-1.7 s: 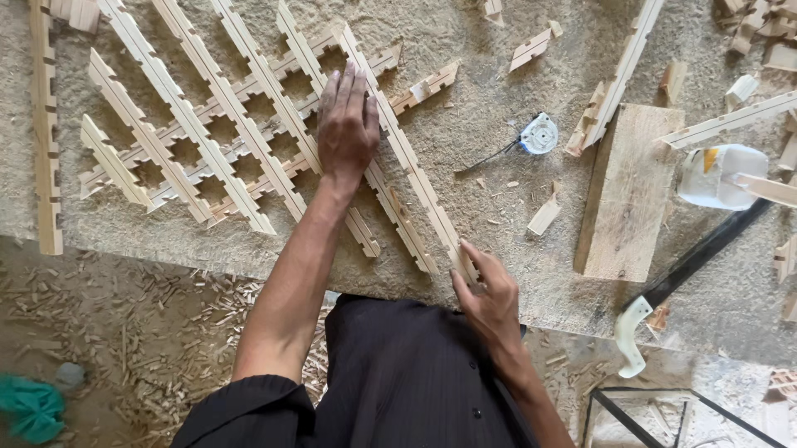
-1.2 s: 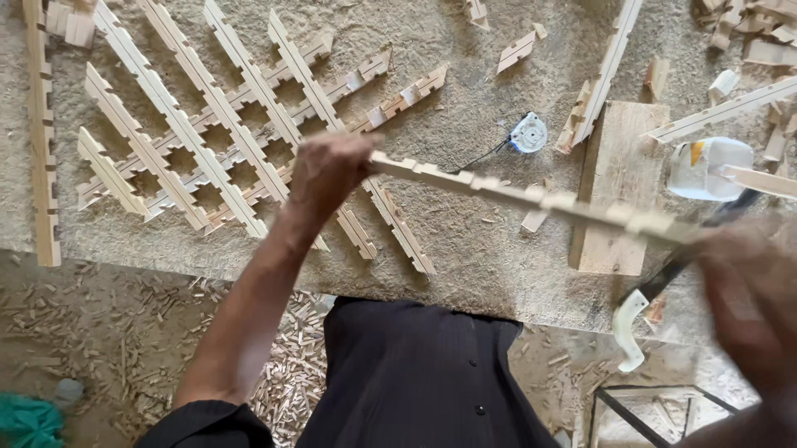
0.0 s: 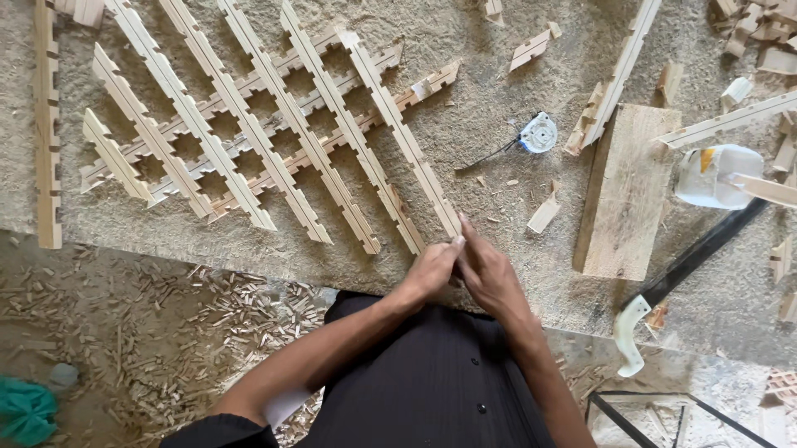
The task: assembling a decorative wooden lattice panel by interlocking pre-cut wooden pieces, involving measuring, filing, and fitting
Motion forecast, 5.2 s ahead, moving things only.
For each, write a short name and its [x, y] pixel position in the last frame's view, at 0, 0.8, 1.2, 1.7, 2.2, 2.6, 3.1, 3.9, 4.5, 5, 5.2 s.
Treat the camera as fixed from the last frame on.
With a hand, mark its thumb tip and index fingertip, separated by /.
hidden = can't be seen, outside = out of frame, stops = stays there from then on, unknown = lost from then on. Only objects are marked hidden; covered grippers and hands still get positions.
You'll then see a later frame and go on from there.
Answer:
left hand: [464, 239]/[471, 275] [403, 158]/[411, 123] [395, 153]/[399, 122] [388, 148]/[392, 114] [384, 144]/[389, 118] [380, 147]/[391, 125] stops
right hand: [460, 256]/[462, 220] [486, 250]/[482, 228] [459, 282]/[465, 264] [468, 273]/[472, 258] [469, 276]/[475, 262] [465, 286]/[470, 257] [463, 288]/[469, 261] [470, 278]/[478, 261] [471, 286]/[476, 273] [471, 292]/[477, 278] [458, 291]/[480, 261]

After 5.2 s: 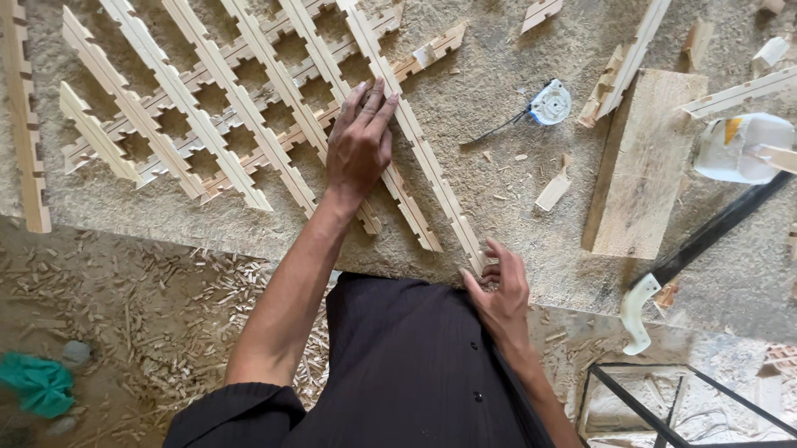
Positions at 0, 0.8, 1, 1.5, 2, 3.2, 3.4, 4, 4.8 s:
long notched wooden strip with pointed ends: [413, 134] [493, 153] [608, 97] [419, 133] [425, 122] [416, 123] [416, 120] [420, 125] [411, 128]
left hand: [382, 123]/[391, 95] [435, 104]/[442, 83] [465, 75]/[462, 63] [451, 169]/[436, 180] [447, 154]/[444, 163] [399, 118]/[392, 80] [405, 100]/[391, 55] [403, 104]/[390, 55] [385, 101]/[369, 39]
right hand: [463, 271]/[487, 240] [614, 281]/[603, 290] [673, 280]/[769, 294] [467, 259]/[481, 225] [482, 246]/[494, 207] [461, 246]/[470, 205] [460, 248]/[468, 207] [459, 235]/[469, 206] [609, 185]/[676, 177]

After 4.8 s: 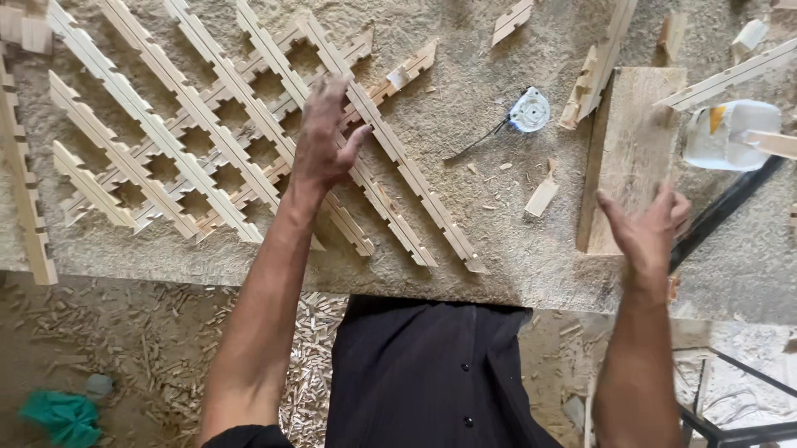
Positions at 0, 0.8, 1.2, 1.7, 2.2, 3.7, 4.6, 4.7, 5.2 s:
thick rectangular wooden block: [633, 159] [634, 177] [579, 180] [364, 79] [355, 70] [593, 209] stops
left hand: [367, 129]/[345, 73] [368, 117]/[354, 80] [354, 118]/[320, 77] [333, 113]/[296, 76] [339, 119]/[301, 81] [358, 287]/[336, 258] [322, 261]/[325, 290] [256, 257]/[283, 279] [130, 238]/[142, 243]
right hand: [596, 192]/[663, 178] [616, 199]/[653, 182] [582, 224]/[672, 144] [380, 96]/[370, 27] [382, 122]/[377, 57] [561, 264]/[584, 243] [469, 268]/[475, 250] [459, 261]/[461, 250] [475, 175]/[504, 149]

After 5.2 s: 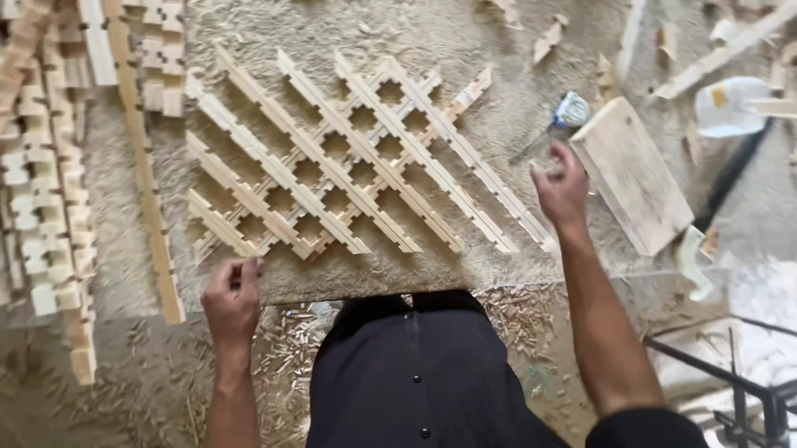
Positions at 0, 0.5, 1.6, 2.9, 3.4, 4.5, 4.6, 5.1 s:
blue and white tape measure: [572, 111] [551, 105] [391, 286] [596, 241] [598, 242] [618, 246] [619, 246] [460, 276]
left hand: [254, 260]/[258, 266] [279, 310]/[288, 312] [349, 303]/[335, 306] [180, 254]/[171, 256] [171, 255]/[166, 257] [184, 259]/[174, 258] [187, 258]/[174, 258] [388, 286]/[381, 280]
right hand: [531, 165]/[550, 141] [524, 118]/[567, 90] [397, 293]/[382, 278] [591, 249]/[587, 233] [596, 250]/[592, 236] [608, 252]/[608, 243] [609, 253]/[606, 242] [463, 285]/[462, 266]

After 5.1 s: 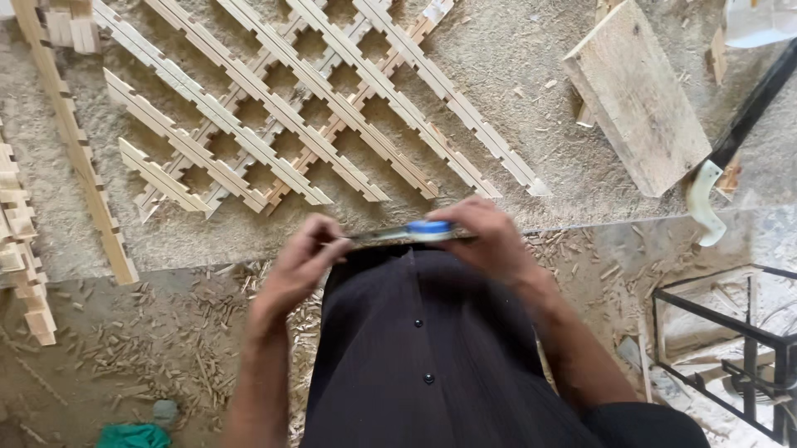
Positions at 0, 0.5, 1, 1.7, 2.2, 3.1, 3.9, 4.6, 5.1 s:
blue and white tape measure: [428, 230] [368, 260] [264, 191] [210, 70] stops
flat wooden glue stick: hidden hidden hidden outside outside outside outside [554, 11] [494, 19]
left hand: [346, 243]/[339, 237] [373, 269]/[367, 241] [294, 208]/[264, 181] [453, 241]/[458, 227] [514, 193]/[519, 183] [471, 219]/[473, 218] [479, 240]/[484, 238] [457, 236]/[463, 234] [431, 248]/[441, 246]
right hand: [430, 240]/[426, 219] [379, 263]/[371, 247] [407, 246]/[402, 218] [456, 234]/[453, 214] [517, 206]/[515, 191] outside outside [620, 30]/[612, 39] [555, 28]/[543, 26]

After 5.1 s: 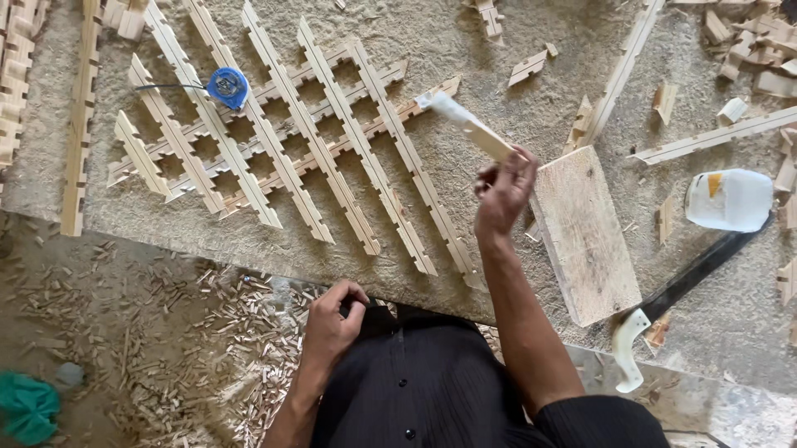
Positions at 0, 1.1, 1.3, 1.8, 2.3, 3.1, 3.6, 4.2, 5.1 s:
flat wooden glue stick: [476, 128] [776, 237] stops
short notched wooden strip: [488, 16] [488, 16] [488, 16] [488, 16] [471, 16] [622, 128] [670, 97] stops
long pale grooved wooden strip: [626, 65] [626, 65] [626, 65] [626, 65] [626, 65] [620, 80] [616, 88] [584, 95] [619, 95]
left hand: [358, 302]/[367, 303] [424, 307]/[432, 307] [442, 318]/[442, 305] [428, 296]/[419, 306] [384, 303]/[377, 310] [427, 301]/[417, 305] [424, 314]/[416, 316] [411, 302]/[406, 301] [419, 317]/[418, 310]
right hand: [517, 153]/[510, 148] [793, 270]/outside [682, 191]/[697, 188] [521, 101]/[527, 88] [465, 30]/outside [635, 186]/[615, 163] [576, 127]/[594, 119] [601, 142]/[586, 146] [661, 144]/[681, 160]

